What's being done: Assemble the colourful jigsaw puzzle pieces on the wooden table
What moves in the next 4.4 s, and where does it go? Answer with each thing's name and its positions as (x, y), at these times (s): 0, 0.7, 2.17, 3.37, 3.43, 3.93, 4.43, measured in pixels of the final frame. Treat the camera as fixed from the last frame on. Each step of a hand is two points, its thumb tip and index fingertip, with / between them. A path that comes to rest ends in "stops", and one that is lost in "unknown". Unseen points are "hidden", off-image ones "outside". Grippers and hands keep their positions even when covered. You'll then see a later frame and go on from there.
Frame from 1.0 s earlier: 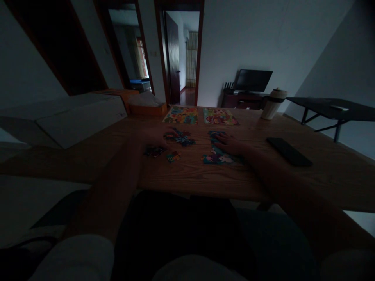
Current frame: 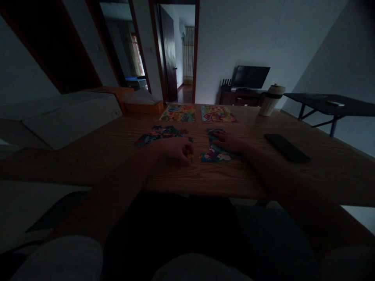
orange and teal jigsaw piece: (190, 158) (199, 158) stops
left hand: (189, 165)/(190, 155) (201, 163)/(200, 155) (152, 128)/(148, 128) (200, 149)/(202, 146) (201, 152)/(204, 150) (197, 153)/(201, 155) unknown

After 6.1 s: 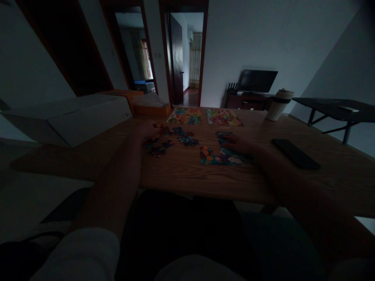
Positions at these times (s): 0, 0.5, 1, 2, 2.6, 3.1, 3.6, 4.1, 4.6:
dark blue jigsaw piece: (193, 142) (193, 142) (193, 142) (193, 142) (193, 142) (193, 142) (194, 143) (203, 142) hidden
left hand: (165, 131)/(161, 133) (170, 128)/(167, 130) (169, 135)/(172, 133) (173, 142)/(171, 134) (187, 144)/(187, 142) (185, 142)/(192, 133) (193, 149)/(195, 143) (203, 137)/(201, 138) unknown

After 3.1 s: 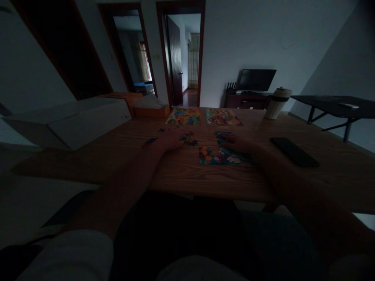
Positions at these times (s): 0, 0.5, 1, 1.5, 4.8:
dark blue jigsaw piece: (192, 143) (193, 143) (202, 142) hidden (204, 143)
left hand: (184, 142)/(191, 134) (193, 149)/(194, 143) (202, 137)/(200, 139) unknown
right hand: (220, 144)/(217, 137) (220, 144)/(217, 137) (220, 144)/(217, 138) (220, 144)/(218, 138) (236, 137)/(236, 137)

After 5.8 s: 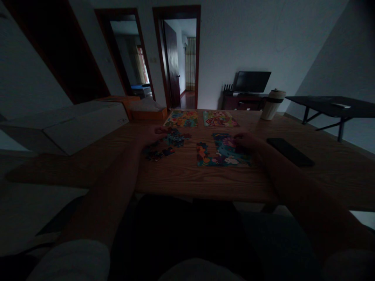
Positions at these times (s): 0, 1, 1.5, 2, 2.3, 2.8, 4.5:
red-orange jigsaw piece: (162, 133) (165, 131) (184, 123) (192, 142) (193, 144) (193, 144) (196, 144)
left hand: (168, 136)/(168, 134) (169, 132)/(167, 129) (186, 130)/(186, 123) (195, 141)/(198, 140) (195, 151)/(197, 143) (192, 149)/(197, 145) (175, 155)/(173, 148)
right hand: (231, 141)/(232, 143) (227, 143)/(227, 141) (222, 147)/(221, 138) (223, 146)/(221, 139) (223, 147)/(222, 142) (223, 146)/(223, 143) (218, 150)/(219, 137)

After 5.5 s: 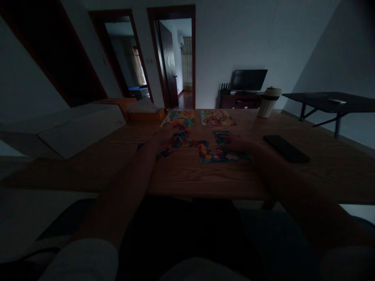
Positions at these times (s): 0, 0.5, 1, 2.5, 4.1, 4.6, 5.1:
left hand: (181, 133)/(185, 128) (193, 144)/(195, 142) (164, 141)/(168, 139) unknown

